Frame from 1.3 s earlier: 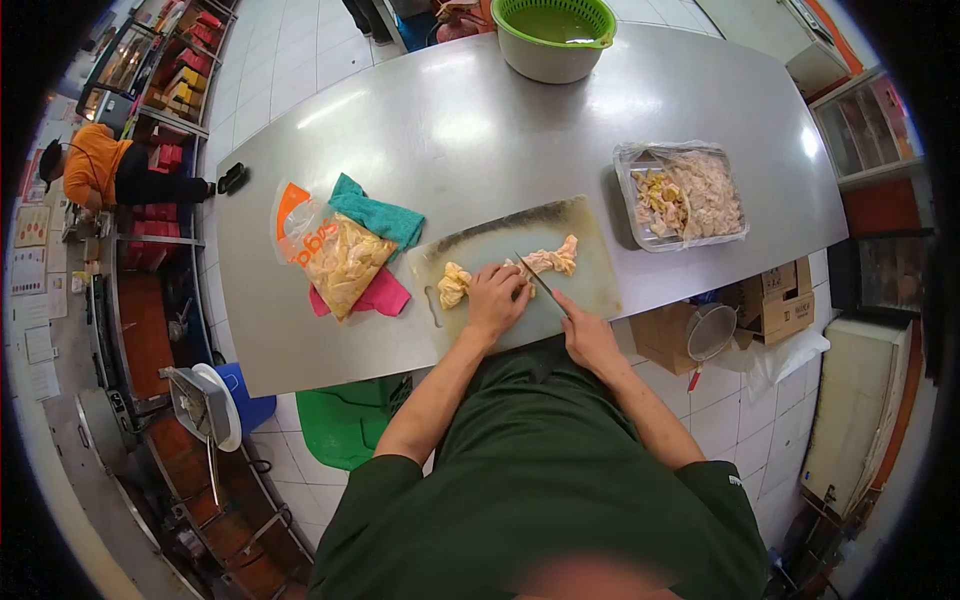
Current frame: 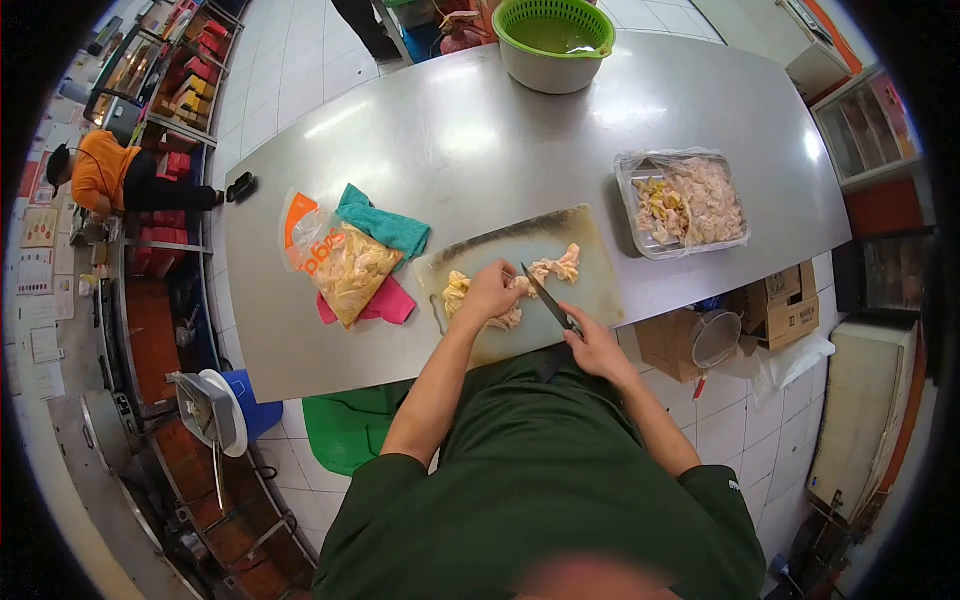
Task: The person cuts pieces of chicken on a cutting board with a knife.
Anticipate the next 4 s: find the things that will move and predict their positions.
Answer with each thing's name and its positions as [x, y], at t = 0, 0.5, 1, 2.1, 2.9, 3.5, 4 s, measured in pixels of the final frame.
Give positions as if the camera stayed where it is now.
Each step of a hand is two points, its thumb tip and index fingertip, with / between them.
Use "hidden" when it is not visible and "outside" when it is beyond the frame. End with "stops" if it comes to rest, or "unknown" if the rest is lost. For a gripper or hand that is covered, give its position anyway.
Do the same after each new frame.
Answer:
kitchen knife: [550, 301] [542, 296] [541, 296] [568, 293] [559, 295] [540, 294] [520, 276]
right hand: [569, 331]/[565, 300] [563, 327]/[557, 299] [562, 326]/[554, 296] [583, 327]/[578, 297] [576, 329]/[570, 299] [566, 330]/[554, 299] [548, 309]/[533, 281]

